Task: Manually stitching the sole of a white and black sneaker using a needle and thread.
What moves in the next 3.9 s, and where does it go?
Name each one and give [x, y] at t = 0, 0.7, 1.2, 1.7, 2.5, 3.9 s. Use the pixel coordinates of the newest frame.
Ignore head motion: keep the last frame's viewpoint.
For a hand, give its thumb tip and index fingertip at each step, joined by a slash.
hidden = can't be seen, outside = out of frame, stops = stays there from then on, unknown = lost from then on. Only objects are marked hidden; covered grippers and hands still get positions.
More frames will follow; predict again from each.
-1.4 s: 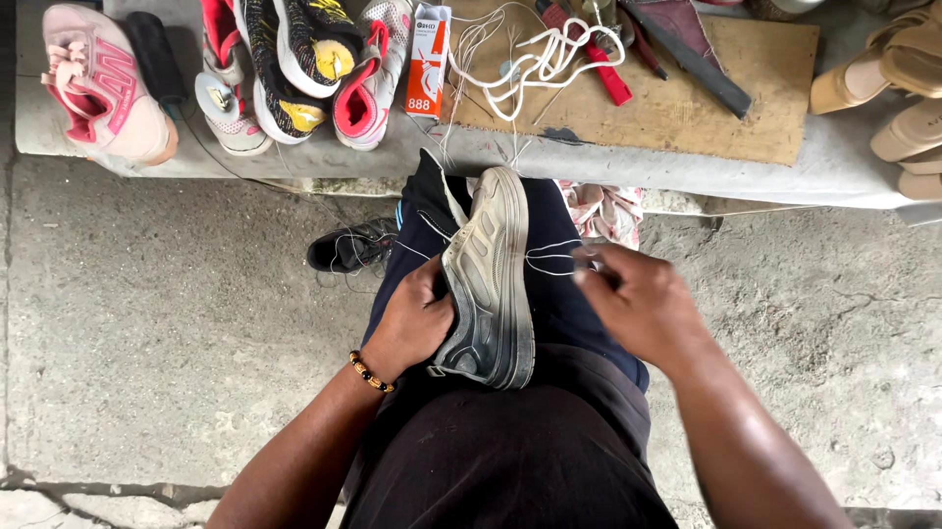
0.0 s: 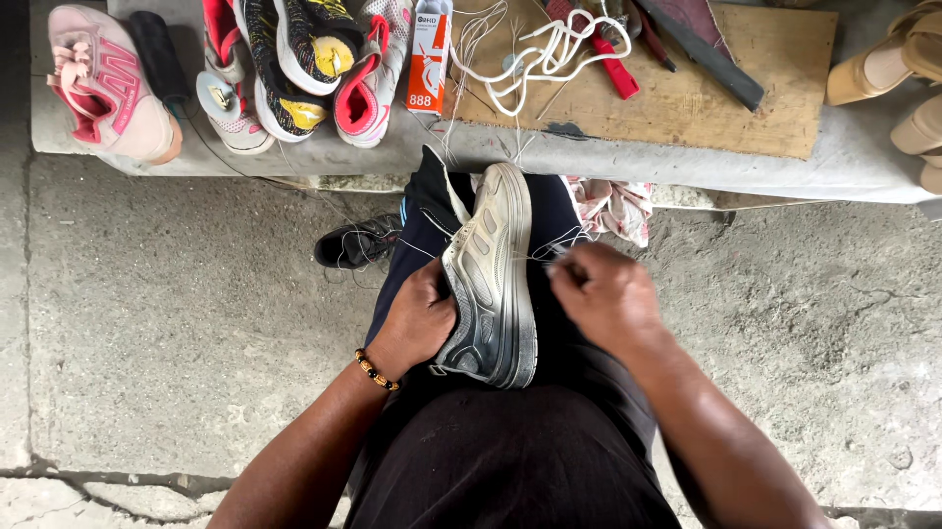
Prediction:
white stitching thread: [548, 250] [551, 244] [545, 251] [568, 254] [531, 260] [550, 247]
left hand: [477, 273]/[482, 270] [473, 276]/[479, 271] [457, 287]/[478, 270] [450, 290]/[447, 284] [408, 245]/[402, 258] [489, 305]/[490, 294]
right hand: [559, 269]/[566, 263] [542, 276]/[547, 267] [545, 271]/[535, 235] [511, 300]/[550, 303] [533, 289]/[553, 262] [563, 294]/[530, 276]

